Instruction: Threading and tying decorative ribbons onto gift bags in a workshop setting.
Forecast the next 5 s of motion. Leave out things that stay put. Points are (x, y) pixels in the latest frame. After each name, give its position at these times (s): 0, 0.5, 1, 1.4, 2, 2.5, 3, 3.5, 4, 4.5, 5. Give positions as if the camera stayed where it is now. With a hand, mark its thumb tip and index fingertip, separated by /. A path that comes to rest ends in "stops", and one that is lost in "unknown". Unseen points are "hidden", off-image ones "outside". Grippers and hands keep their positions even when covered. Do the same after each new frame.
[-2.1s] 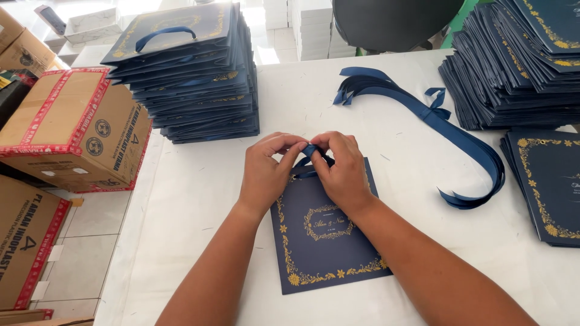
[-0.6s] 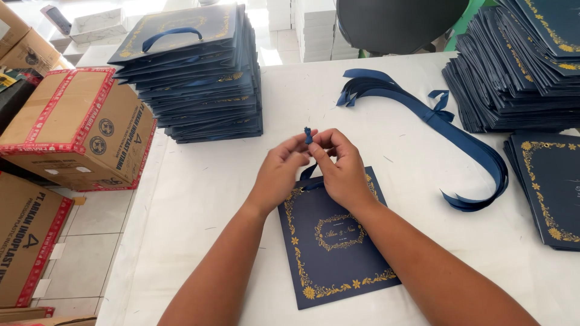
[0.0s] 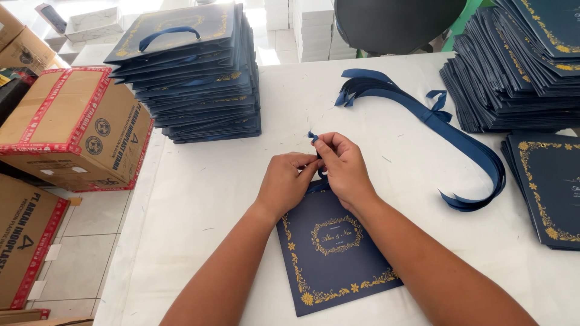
navy gift bag with gold floral border: (337, 241) (338, 242) (340, 242) (349, 240) (414, 320) (417, 311) (411, 302) (418, 313) (373, 248) (366, 241) (292, 157)
left hand: (322, 161)/(327, 160) (317, 158)/(323, 161) (325, 162)/(329, 162) (328, 174)/(315, 163) (344, 325)/outside (355, 324)/(344, 313) (370, 301)/(339, 309) (371, 294)/(363, 265) (304, 195)/(305, 195) (301, 212)/(308, 213) (258, 157)/(252, 134)
right hand: (318, 143)/(312, 146) (312, 148)/(312, 149) (321, 139)/(320, 144) (366, 111)/(364, 108) (399, 303)/(416, 292) (406, 303)/(383, 274) (406, 302)/(406, 248) (413, 281)/(410, 252) (400, 242)/(410, 190) (434, 228)/(527, 158) (385, 241)/(452, 163)

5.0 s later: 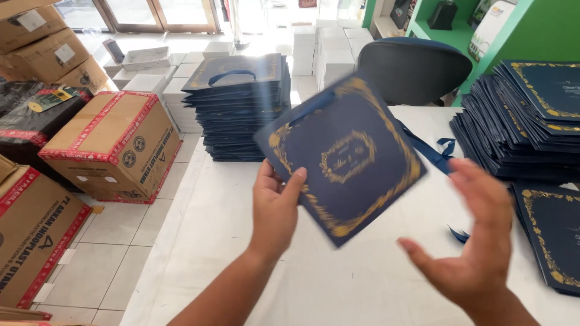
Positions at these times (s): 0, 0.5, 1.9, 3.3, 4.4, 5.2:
navy gift bag with gold floral border: (343, 158) (404, 118) (233, 81) (243, 66) stops
navy gift bag with gold floral border: (556, 235) (556, 235) (556, 235) (556, 235) outside (382, 249)
left hand: (301, 168)/(295, 151) (346, 187)/(354, 189) (344, 251)/(351, 234) (401, 307)/(421, 311) (334, 206)/(339, 195) (371, 243)/(369, 199)
right hand: (402, 239)/(455, 177) (383, 173)/(383, 148) (220, 97)/(235, 84) (441, 211)/(456, 207) (573, 278)/(569, 274) (401, 183)/(398, 174)

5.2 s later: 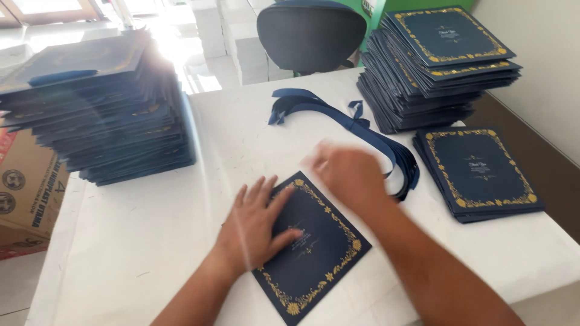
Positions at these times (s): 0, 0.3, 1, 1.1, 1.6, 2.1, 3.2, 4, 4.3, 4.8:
navy gift bag with gold floral border: (304, 246) (291, 245) (290, 247) (291, 246) (292, 245) (288, 243) stops
blue satin ribbon strip: hidden hidden hidden hidden (379, 181) (355, 163) (333, 175) stops
left hand: (302, 232)/(292, 186) (288, 251)/(295, 202) (291, 220)/(293, 181) (291, 222)/(290, 192) (292, 221)/(289, 194) (298, 213)/(283, 157) (268, 188)/(267, 195) (262, 185)/(263, 182) (266, 187)/(264, 176) (269, 188)/(267, 183)
right hand: (320, 162)/(317, 151) (366, 137)/(381, 137) (363, 140)/(377, 137) (378, 145)/(385, 143) (372, 140)/(380, 138) (349, 126)/(354, 131) (274, 196)/(262, 183) (268, 195)/(269, 180) (273, 188)/(272, 189) (275, 186)/(273, 191)

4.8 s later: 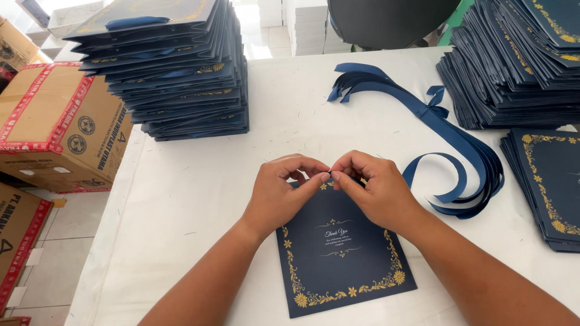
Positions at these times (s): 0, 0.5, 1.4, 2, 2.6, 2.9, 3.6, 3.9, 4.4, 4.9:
navy gift bag with gold floral border: (339, 240) (339, 240) (339, 240) (339, 240) (333, 246) (325, 249) (330, 252) (332, 252) (333, 252) (336, 257)
left hand: (330, 175)/(329, 168) (325, 175)/(329, 172) (323, 178)/(328, 175) (323, 174)/(328, 172) (324, 202)/(319, 179) (300, 186)/(312, 191) (318, 196)/(317, 187) (319, 197)/(318, 189) (320, 197)/(317, 188) (317, 186)/(316, 178)
right hand: (335, 173)/(332, 178) (332, 173)/(330, 174) (334, 173)/(327, 173) (331, 173)/(329, 172) (337, 180)/(343, 183) (328, 185)/(334, 189) (328, 189)/(335, 193) (328, 186)/(336, 190) (326, 190)/(331, 193) (327, 188)/(333, 187)

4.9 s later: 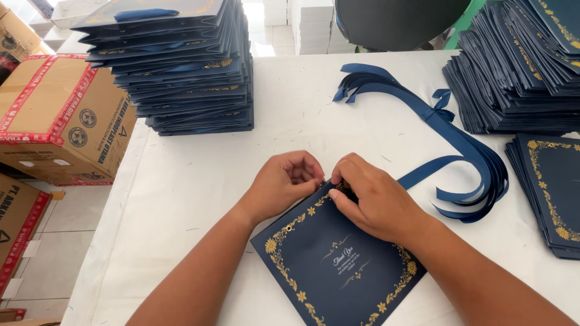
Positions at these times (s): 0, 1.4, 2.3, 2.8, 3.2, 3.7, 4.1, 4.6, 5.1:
navy gift bag with gold floral border: (341, 257) (333, 256) (363, 256) stops
blue satin ribbon strip: (412, 177) (288, 173) (296, 210) (321, 229) (365, 204) (340, 200) (361, 183) (360, 183) (355, 200)
left hand: (322, 185)/(322, 177) (239, 109)/(252, 135) (258, 146)/(294, 140) (325, 193)/(343, 136) (333, 165)/(331, 169) (343, 175)/(342, 175) (338, 171)/(340, 180) (341, 176)/(339, 173) (339, 173)/(336, 170)
right hand: (333, 188)/(339, 188) (327, 193)/(333, 185) (348, 171)/(342, 154) (316, 207)/(321, 196) (359, 170)/(357, 161) (350, 176)/(341, 158) (341, 181)/(349, 167) (351, 167)/(350, 173) (348, 177)/(346, 177)

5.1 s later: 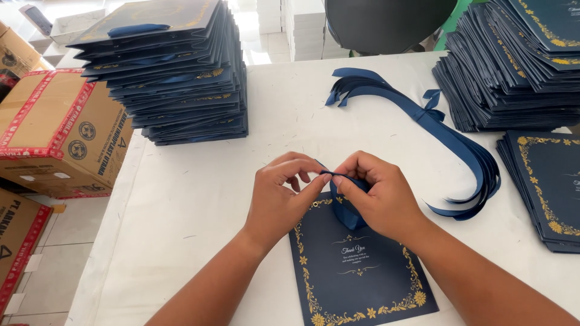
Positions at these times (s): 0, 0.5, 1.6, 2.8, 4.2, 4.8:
navy gift bag with gold floral border: (355, 256) (355, 256) (355, 256) (348, 249) stops
blue satin ribbon strip: (346, 201) (348, 201) (350, 190) (331, 175) (334, 173) (338, 168)
left hand: (329, 176)/(326, 172) (325, 181)/(328, 176) (317, 186)/(326, 171) (308, 202)/(304, 201) (311, 200)/(314, 200) (299, 189)/(313, 178)
right hand: (338, 180)/(337, 179) (337, 182)/(332, 175) (336, 178)/(334, 180) (320, 200)/(326, 205) stops

